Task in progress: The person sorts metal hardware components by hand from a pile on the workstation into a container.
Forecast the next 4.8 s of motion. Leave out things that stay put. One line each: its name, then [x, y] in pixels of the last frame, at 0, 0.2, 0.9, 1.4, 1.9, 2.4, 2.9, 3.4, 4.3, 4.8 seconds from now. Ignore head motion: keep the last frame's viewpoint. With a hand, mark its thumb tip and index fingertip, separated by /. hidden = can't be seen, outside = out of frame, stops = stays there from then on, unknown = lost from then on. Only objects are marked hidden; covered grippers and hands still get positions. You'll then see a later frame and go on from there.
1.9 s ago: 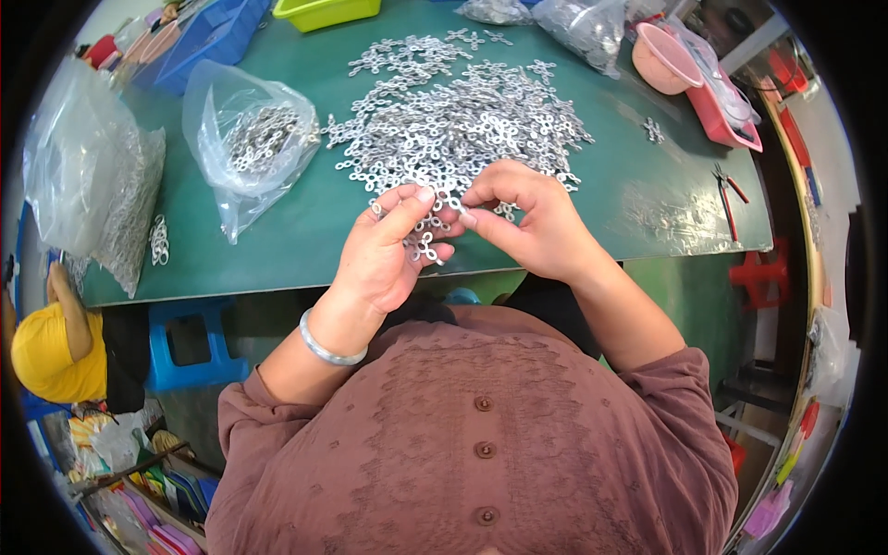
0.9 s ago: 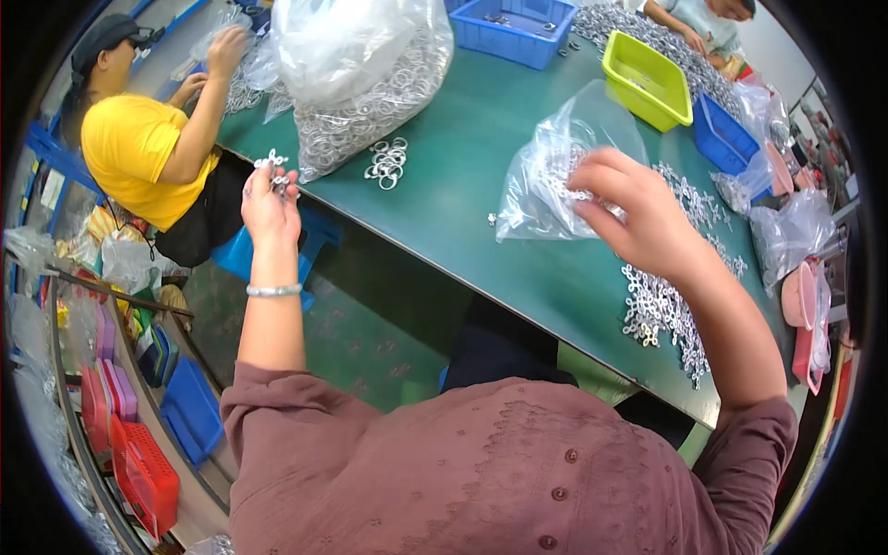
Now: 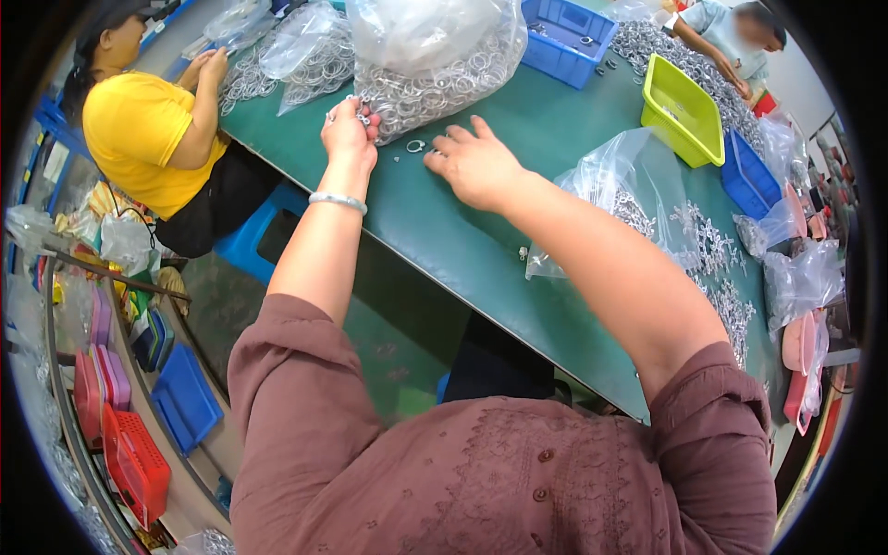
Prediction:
bunch of silver metal crosses: [362, 118] [373, 113] [390, 180] [388, 183] [378, 183] [393, 177] [359, 181] [362, 181] [371, 180] [371, 180]
small cluster of metal rings: [436, 150] [434, 145] [478, 147] stops
left hand: [354, 98]/[356, 100] [367, 94]/[368, 96] [381, 173]/[363, 161] [354, 171]/[342, 161] [327, 178]/[326, 155] [380, 179]/[377, 156] [317, 167]/[313, 162] [343, 186]/[336, 187] [317, 194]/[324, 178] [348, 230]/[353, 213]
right hand: [447, 171]/[440, 164] [438, 173]/[430, 160] [431, 196]/[440, 182] [435, 208]/[437, 189] [442, 208]/[444, 197] [430, 187]/[430, 180] [392, 186]/[381, 175] [383, 175]/[376, 168] [462, 197]/[455, 188] [439, 206]/[436, 198]

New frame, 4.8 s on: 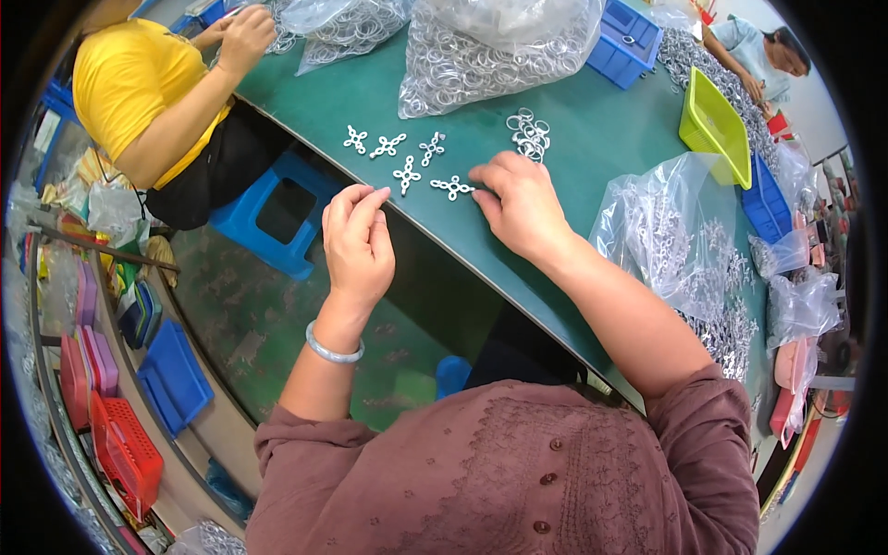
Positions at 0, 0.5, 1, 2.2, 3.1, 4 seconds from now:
left hand: [378, 213]/[387, 194] [440, 221]/[434, 195] [448, 186]/[433, 159] [382, 149]/[400, 140] [377, 202]/[385, 189] [382, 225]/[382, 215]
right hand: [482, 194]/[479, 184] [497, 201]/[472, 179] [543, 269]/[527, 246] [647, 366]/[652, 344] [624, 374]/[625, 355] [613, 382]/[613, 363]

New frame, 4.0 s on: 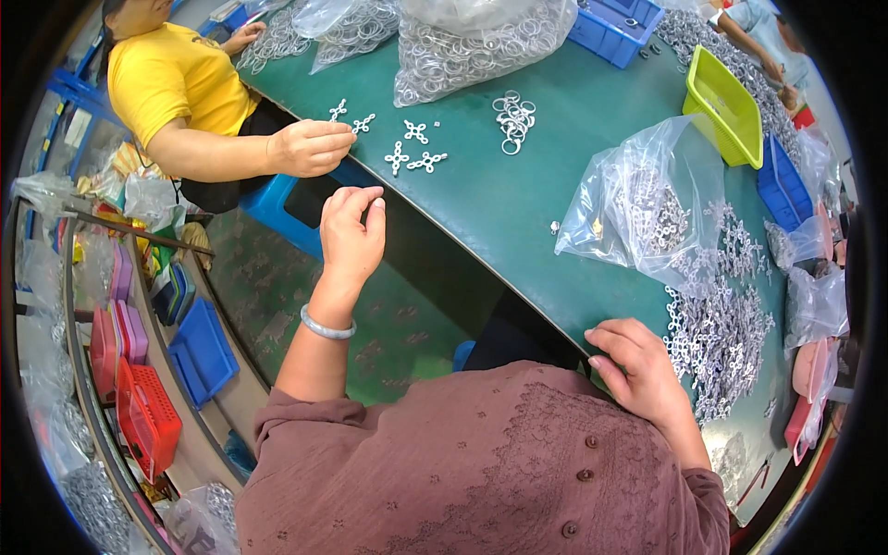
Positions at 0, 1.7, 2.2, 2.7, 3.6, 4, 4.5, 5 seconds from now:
left hand: [378, 201]/[379, 192] [389, 184]/[387, 169] [412, 183]/[413, 168] [394, 181]/[379, 159] [414, 168]/[383, 126] [396, 188]/[361, 152] [419, 190]/[408, 167] [411, 178]/[398, 151]
right hand: [596, 360]/[595, 339] [595, 367]/[592, 343] [594, 371]/[594, 347] [598, 374]/[596, 351] [710, 350]/[739, 318] [724, 382]/[748, 356] [740, 417]/[756, 406] [739, 414]/[755, 402]

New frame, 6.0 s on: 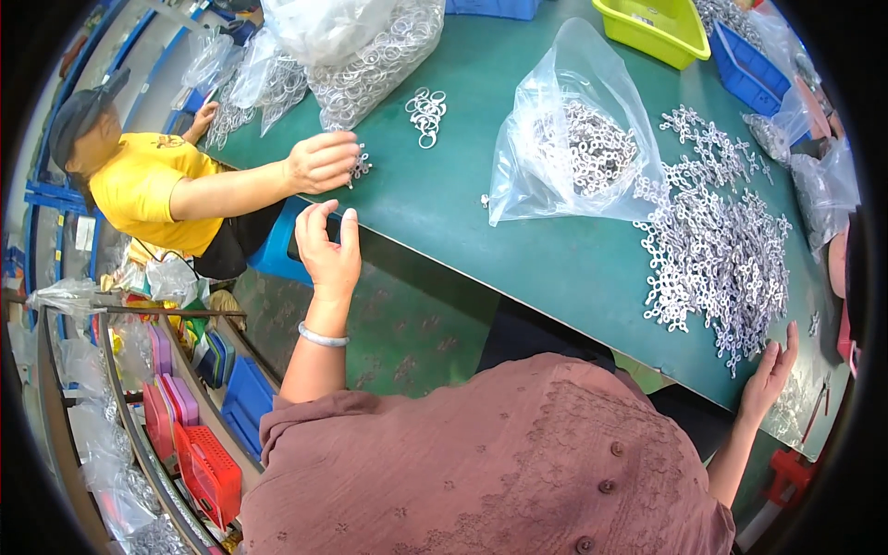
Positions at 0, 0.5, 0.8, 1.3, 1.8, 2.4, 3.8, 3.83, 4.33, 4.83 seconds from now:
bunch of silver metal crosses: [359, 164] [359, 164] [354, 160] [345, 155] [381, 173] [789, 383] stops
left hand: [351, 214]/[334, 204] [374, 161]/[329, 139] [366, 158]/[346, 157] [352, 154]/[340, 152] [370, 135]/[379, 140] [779, 384]/[783, 372] [658, 300]/[675, 286] [664, 301]/[679, 286] [720, 290]/[719, 298] [730, 276]/[723, 286]
right hand: [777, 344]/[790, 324] [784, 340]/[797, 319] [783, 345]/[796, 325] [782, 354]/[792, 335] [784, 368]/[798, 357] [778, 437]/[788, 432] [762, 324]/[762, 327] [762, 324]/[760, 327] [743, 330]/[732, 323] [724, 335]/[713, 321]

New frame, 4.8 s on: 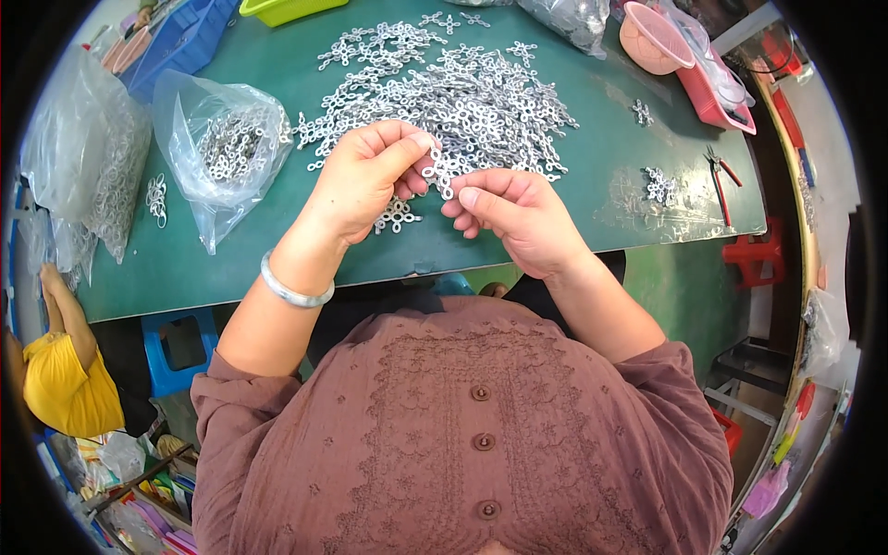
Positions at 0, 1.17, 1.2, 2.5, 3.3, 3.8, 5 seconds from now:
silver metal cross: [440, 171] [452, 167] [452, 168] [635, 196] [636, 167] stops
left hand: [425, 136]/[432, 150] [414, 157]/[436, 149] [413, 157]/[436, 149] [300, 207]/[304, 187] [305, 207]/[311, 192] [314, 207]/[320, 193] [439, 163]/[454, 172]
right hand: [465, 192]/[447, 189] [477, 186]/[476, 155] [477, 186]/[476, 154] [636, 224]/[651, 215] [636, 185]/[644, 170] [561, 142]/[565, 140] [503, 189]/[495, 190]

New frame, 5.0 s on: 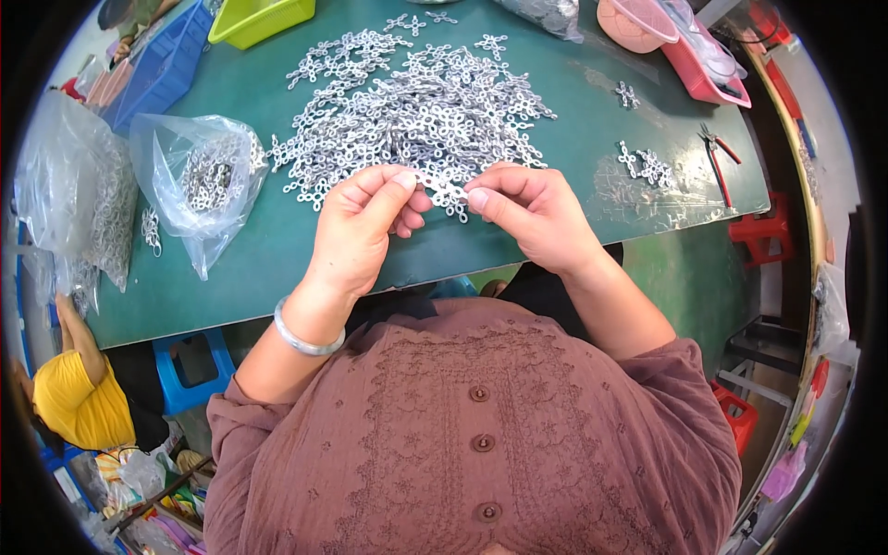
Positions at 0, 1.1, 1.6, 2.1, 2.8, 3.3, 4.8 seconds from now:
silver metal cross: [444, 191] [416, 204] [407, 211] [423, 220] [410, 214] [409, 223] [419, 222]
silver metal cross: hidden hidden hidden [502, 174] [454, 193] [456, 195] [422, 214]
left hand: [404, 175]/[421, 182] [389, 176]/[421, 183] [398, 181]/[423, 177] [433, 180]/[449, 175] [427, 166]/[443, 169] [420, 179]/[439, 170] [431, 175]/[441, 168]
right hand: [473, 195]/[467, 195] [552, 163]/[552, 151] [544, 161]/[547, 158] [521, 173]/[524, 173] [481, 203]/[471, 212] [479, 203]/[480, 200] [507, 172]/[504, 177]

